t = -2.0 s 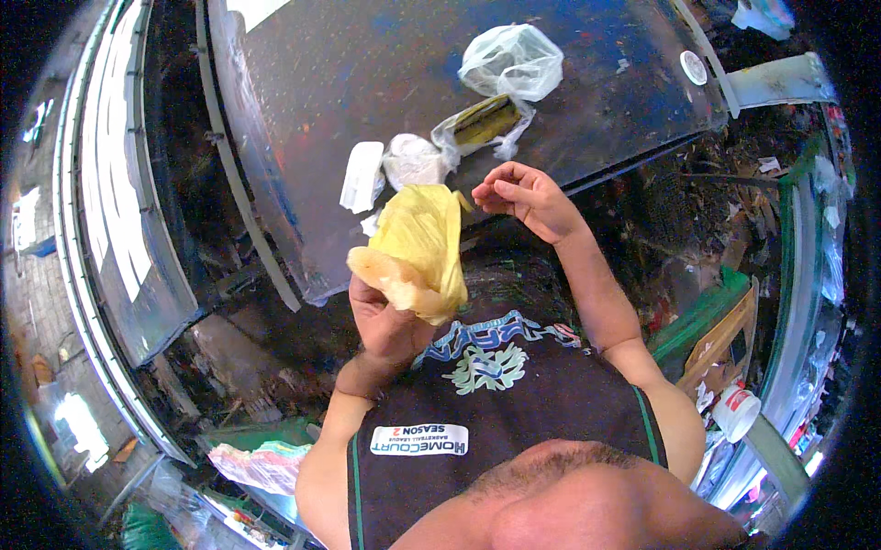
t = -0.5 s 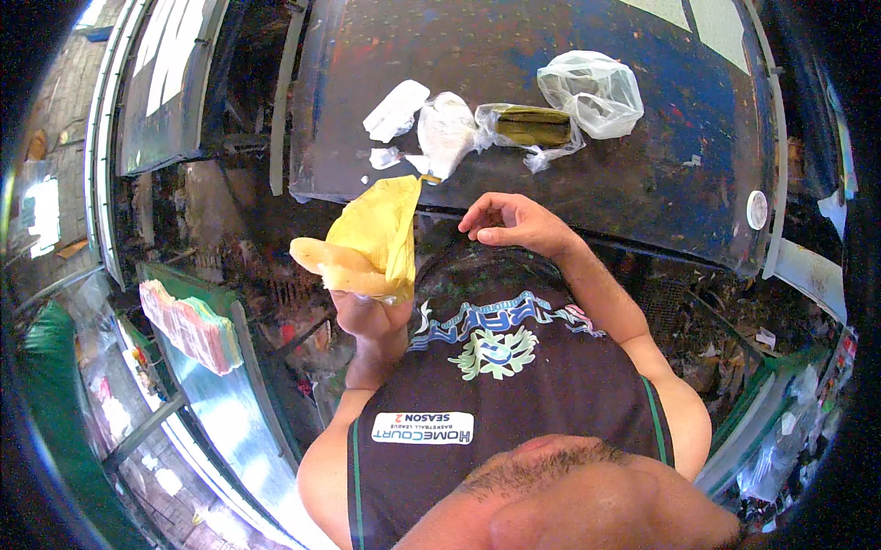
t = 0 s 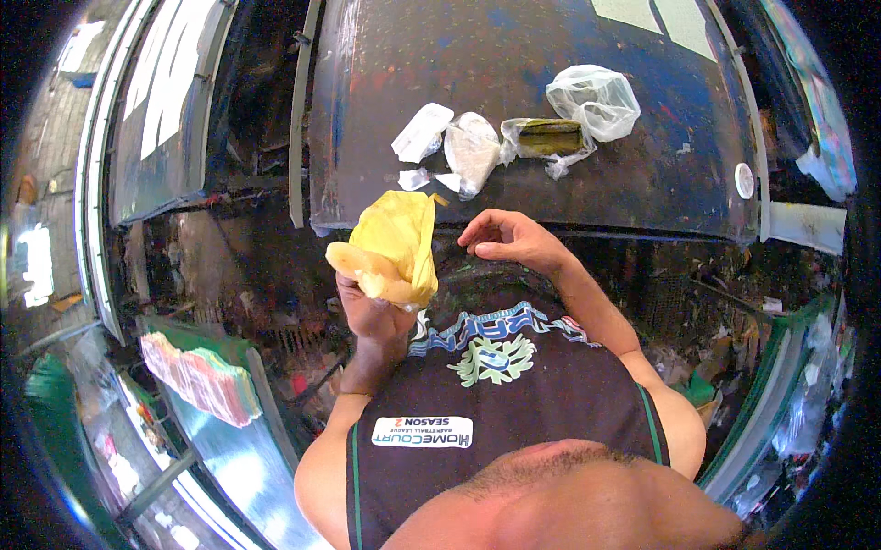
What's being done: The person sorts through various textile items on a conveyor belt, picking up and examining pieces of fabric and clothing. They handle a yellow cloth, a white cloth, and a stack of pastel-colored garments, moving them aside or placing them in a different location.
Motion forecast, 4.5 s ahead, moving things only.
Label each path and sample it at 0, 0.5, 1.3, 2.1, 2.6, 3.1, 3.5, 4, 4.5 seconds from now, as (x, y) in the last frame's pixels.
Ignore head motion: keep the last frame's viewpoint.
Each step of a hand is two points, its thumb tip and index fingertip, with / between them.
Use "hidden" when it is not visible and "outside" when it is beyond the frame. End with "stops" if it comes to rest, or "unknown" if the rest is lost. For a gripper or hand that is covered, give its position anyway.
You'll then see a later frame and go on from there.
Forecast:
yellow leaf wrapper with rice cake: (391, 247) (368, 255) (358, 276) (447, 265) (528, 241) (576, 247) (598, 258) (590, 264) (517, 244)
left hand: (370, 295)/(368, 237) (338, 288)/(351, 234) (315, 310)/(337, 263) (408, 280)/(449, 235) (502, 254)/(532, 206) (589, 277)/(591, 233) (610, 282)/(614, 248) (588, 297)/(605, 265) (489, 276)/(514, 236)
right hand: (478, 253)/(467, 241) (448, 268)/(443, 251) (396, 284)/(395, 272) (499, 264)/(493, 255) (578, 229)/(568, 221) (593, 224)/(582, 219) (601, 220)/(586, 221) (594, 223)/(578, 229) (547, 189)/(537, 198)

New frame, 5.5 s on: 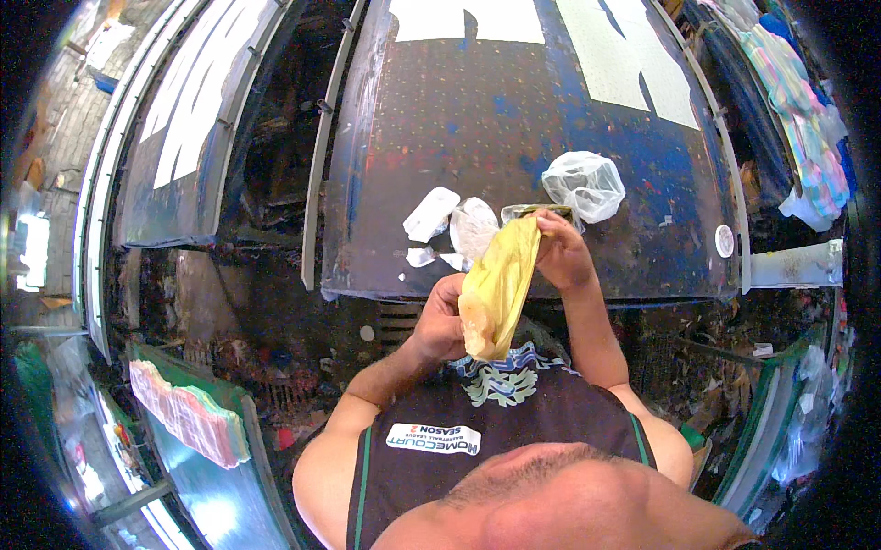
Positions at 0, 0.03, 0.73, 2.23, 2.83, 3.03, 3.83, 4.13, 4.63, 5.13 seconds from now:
yellow leaf wrapper with rice cake: (498, 286) (499, 282) (494, 241) (536, 345) (559, 338) (566, 334) (558, 351) (551, 367) (535, 361) (510, 304)
left hand: (458, 326)/(483, 290) (459, 325)/(483, 288) (458, 272)/(482, 234) (524, 396)/(544, 374) (544, 398)/(567, 372) (557, 394)/(577, 370) (543, 416)/(549, 415) (538, 433)/(548, 423) (516, 421)/(537, 390) (488, 338)/(510, 299)
right hand: (544, 218)/(533, 222) (547, 214)/(536, 218) (604, 192)/(595, 185) (571, 246)/(564, 247) (591, 242)/(583, 241) (598, 238)/(589, 236) (603, 231)/(593, 231) (601, 239)/(590, 239) (595, 239)/(583, 237) (567, 242)/(560, 240)

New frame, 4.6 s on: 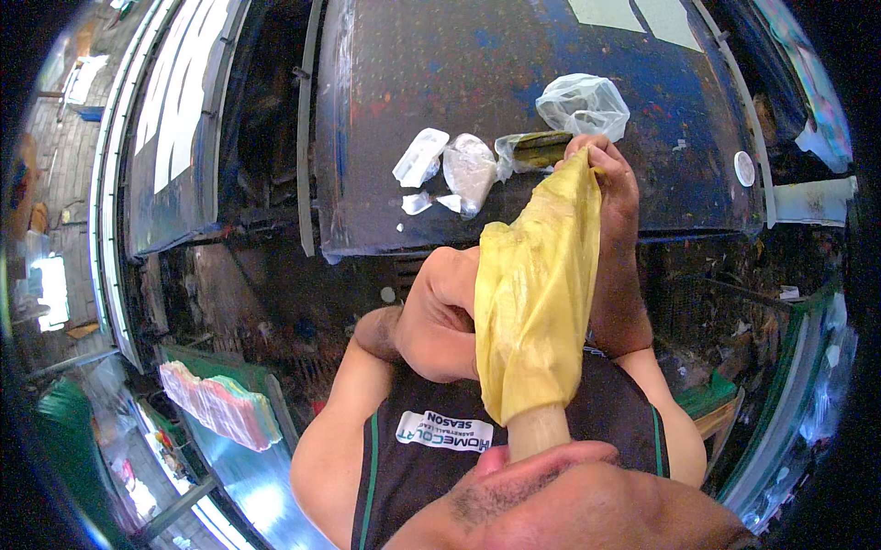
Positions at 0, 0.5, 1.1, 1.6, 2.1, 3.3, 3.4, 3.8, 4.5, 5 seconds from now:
yellow leaf wrapper with rice cake: (537, 296) (507, 237) (516, 199) (519, 198) (470, 203) (608, 197) (606, 196) (584, 197) (559, 198) (549, 200)
left hand: (510, 371)/(534, 327) (466, 266)/(493, 218) (444, 223)/(475, 210) (429, 220)/(469, 204) (403, 210)/(393, 211) (589, 206)/(564, 207) (588, 205)/(564, 208) (563, 208)/(539, 215) (525, 205)/(503, 212) (503, 200)/(488, 205)
right hand: (595, 152)/(581, 151) (569, 168)/(560, 166) (618, 152)/(603, 145) (630, 155)/(615, 146) (563, 171)/(558, 167) (655, 166)/(649, 165) (653, 162)/(647, 161) (632, 155)/(623, 154) (620, 157)/(612, 156) (620, 172)/(613, 169)

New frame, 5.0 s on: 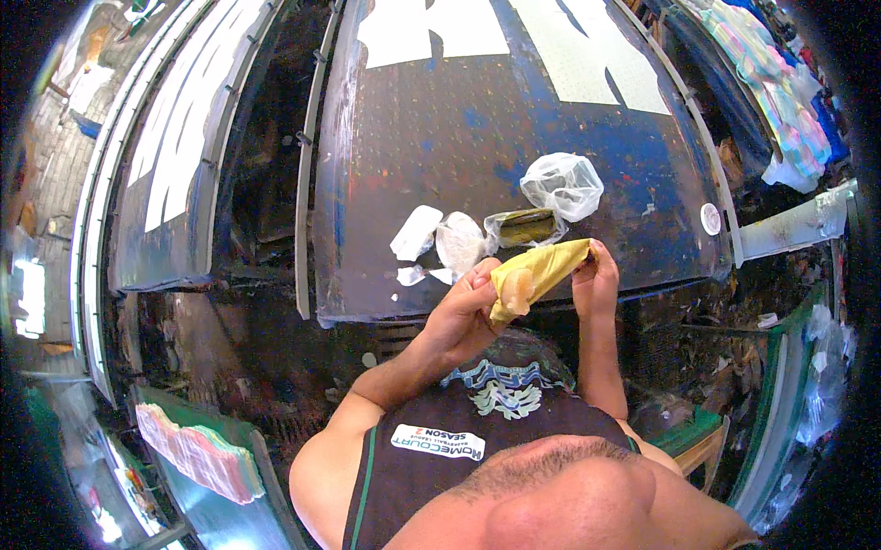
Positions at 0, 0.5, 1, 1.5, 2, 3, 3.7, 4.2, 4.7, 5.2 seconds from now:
yellow leaf wrapper with rice cake: (534, 274) (491, 279) (454, 269) (451, 268) (465, 277) (440, 260) (546, 251) (587, 246) (637, 267) (678, 294)
left hand: (499, 279)/(485, 282) (445, 277)/(434, 281) (398, 269)/(402, 274) (395, 263)/(408, 262) (412, 264)/(424, 267) (368, 261)/(394, 247) (515, 245)/(511, 254) (568, 244)/(576, 238) (662, 279)/(639, 270) (700, 305)/(668, 290)
right hand: (595, 242)/(589, 240) (567, 251)/(559, 248) (541, 237)/(535, 233) (540, 239)/(532, 237) (552, 262)/(544, 260) (526, 225)/(516, 221) (608, 224)/(599, 223) (630, 214)/(624, 215) (660, 211)/(653, 210) (694, 234)/(688, 233)

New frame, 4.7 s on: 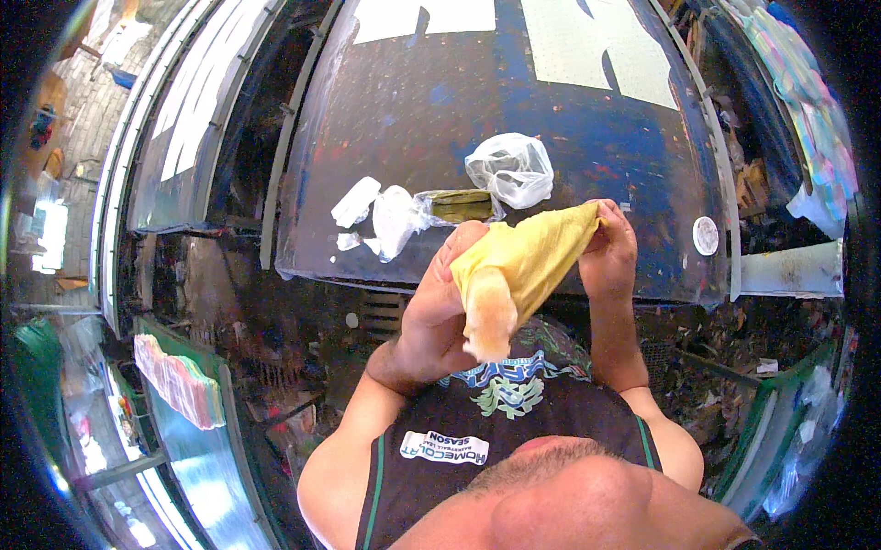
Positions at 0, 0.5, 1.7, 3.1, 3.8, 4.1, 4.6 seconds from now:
yellow leaf wrapper with rice cake: (520, 264) (575, 311) (502, 340) (560, 250) (529, 221) (520, 227) (586, 381)
left hand: (470, 277)/(466, 261) (542, 331)/(519, 299) (398, 395)/(383, 333) (482, 252)/(492, 228) (503, 246)/(498, 224) (511, 263)/(508, 242) unknown
right hand: (603, 206)/(594, 203) (648, 243)/(639, 239) (598, 227)/(587, 231) (654, 249)/(653, 241) (575, 245)/(578, 227) (552, 242)/(553, 222) (548, 217)/(466, 217)

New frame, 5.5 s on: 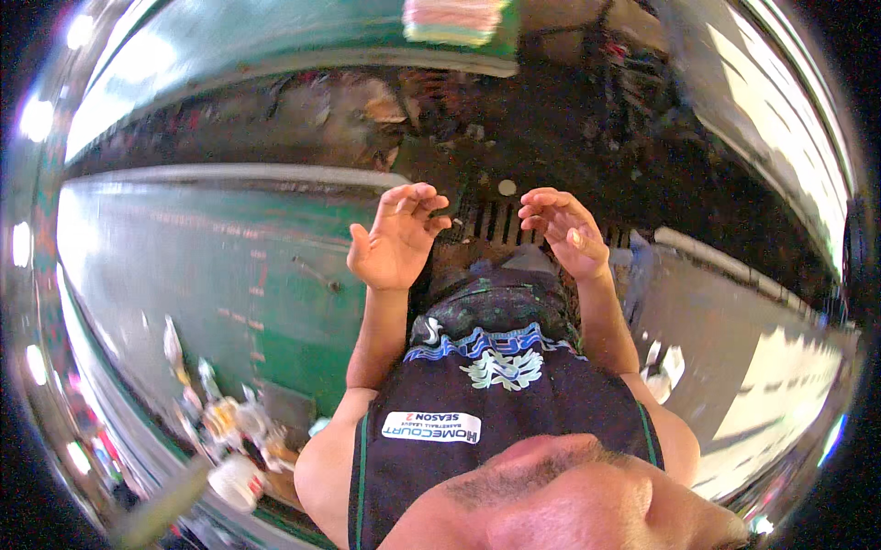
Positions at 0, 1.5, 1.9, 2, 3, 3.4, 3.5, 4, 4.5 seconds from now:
small mint-green cloth: (319, 428) (319, 428) (319, 428) (319, 428) (334, 395) (352, 466) (364, 483) (421, 533) (378, 546)
left hand: (343, 225)/(399, 178) (415, 345)/(391, 323) (424, 375)/(409, 380) (430, 375)/(417, 381) (385, 347)/(366, 358) (399, 426)/(389, 428) (409, 443)/(402, 444) (446, 489)/(455, 485) (418, 514)/(410, 518)
right hand: (579, 229)/(539, 188) (407, 245)/(383, 252) (381, 304)/(363, 313) (383, 304)/(366, 312) (368, 352)/(357, 352) (359, 419)/(358, 429) (360, 439)/(363, 451) (409, 501)/(407, 504) (373, 518)/(373, 520)

